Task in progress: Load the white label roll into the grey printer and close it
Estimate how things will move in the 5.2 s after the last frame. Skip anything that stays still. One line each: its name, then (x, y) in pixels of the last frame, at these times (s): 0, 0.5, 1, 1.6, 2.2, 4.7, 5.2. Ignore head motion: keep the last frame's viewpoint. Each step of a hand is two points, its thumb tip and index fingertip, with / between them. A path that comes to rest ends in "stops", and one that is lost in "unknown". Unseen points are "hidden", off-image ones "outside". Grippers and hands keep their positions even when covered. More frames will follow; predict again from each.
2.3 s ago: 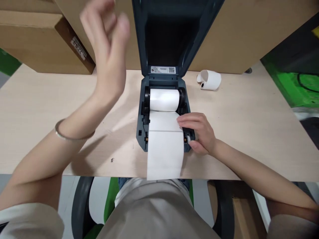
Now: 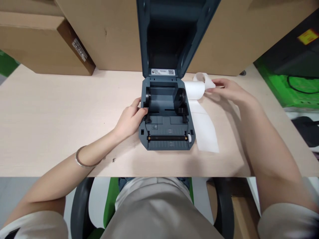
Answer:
grey label printer with hinged lid: (166, 100) (166, 99) (166, 101) (166, 100) (166, 99) (169, 109) (170, 109)
small white paper roll: (206, 82) (224, 75) (169, 90) (170, 106) (164, 108) (171, 159) (171, 159)
left hand: (146, 108)/(149, 103) (145, 109)/(149, 102) (146, 108)/(149, 101) (145, 109)/(149, 101) (148, 108)/(149, 102) (158, 147)/(166, 147) (159, 155)/(168, 139)
right hand: (206, 89)/(207, 84) (215, 77)/(221, 76) (162, 105)/(170, 98) (171, 120)/(170, 121) (179, 155)/(166, 151) (188, 147)/(177, 129) (194, 150)/(176, 129)

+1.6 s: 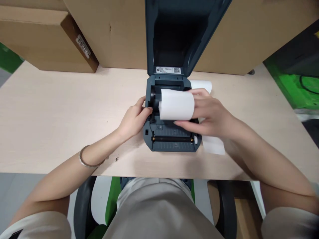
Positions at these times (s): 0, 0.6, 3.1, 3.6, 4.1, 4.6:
grey label printer with hinged lid: (170, 100) (170, 98) (175, 109) stops
small white paper roll: (176, 106) (170, 108) (176, 162) stops
left hand: (149, 108)/(153, 100) (152, 108)/(152, 102) (162, 148)/(171, 149) (163, 156)/(173, 141) (170, 155)/(181, 127) (173, 157)/(185, 127)
right hand: (176, 120)/(175, 121) (184, 157)/(171, 153) (193, 149)/(182, 130) (201, 152)/(182, 131) (196, 156)/(188, 135) (197, 157)/(196, 135)

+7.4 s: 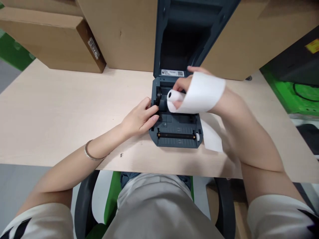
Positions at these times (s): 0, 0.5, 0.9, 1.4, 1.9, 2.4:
large white label roll: (211, 133) (211, 133) (211, 133) (201, 90) (190, 91) (173, 92)

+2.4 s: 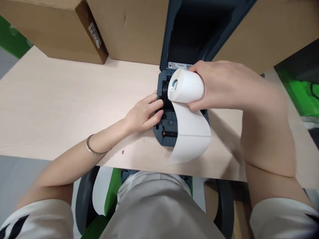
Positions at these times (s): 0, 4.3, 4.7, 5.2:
grey label printer with hinged lid: (179, 96) (199, 100) (191, 103) (190, 104)
large white label roll: (186, 86) (182, 161) stops
left hand: (163, 111)/(161, 114) (155, 157)/(172, 113) (167, 160)/(180, 131) (166, 157)/(180, 141)
right hand: (190, 104)/(189, 83) (216, 155)/(204, 128) (211, 139)/(191, 119) (207, 139)/(188, 124)

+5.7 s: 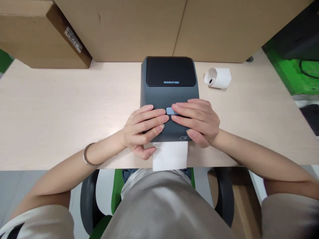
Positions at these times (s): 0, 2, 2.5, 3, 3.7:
grey label printer with hinged lid: (170, 99) (173, 95) (167, 89) stops
large white label roll: (170, 155) (170, 155) (170, 155) (170, 155) (164, 90)
left hand: (155, 150)/(167, 137) (162, 148)/(169, 123) unknown
right hand: (191, 132)/(171, 119) (208, 96)/(200, 89) (194, 91)/(185, 80) (190, 95)/(190, 78) (162, 101)/(163, 87)

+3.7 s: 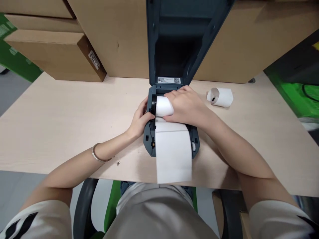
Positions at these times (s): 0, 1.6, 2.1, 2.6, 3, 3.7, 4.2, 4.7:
large white label roll: (168, 106) (199, 91) stops
small white paper roll: (221, 98) (221, 98) (225, 91) (234, 75) (163, 100) (164, 107) (165, 112) (166, 111)
right hand: (166, 115)/(168, 102) (208, 89)/(226, 88) unknown

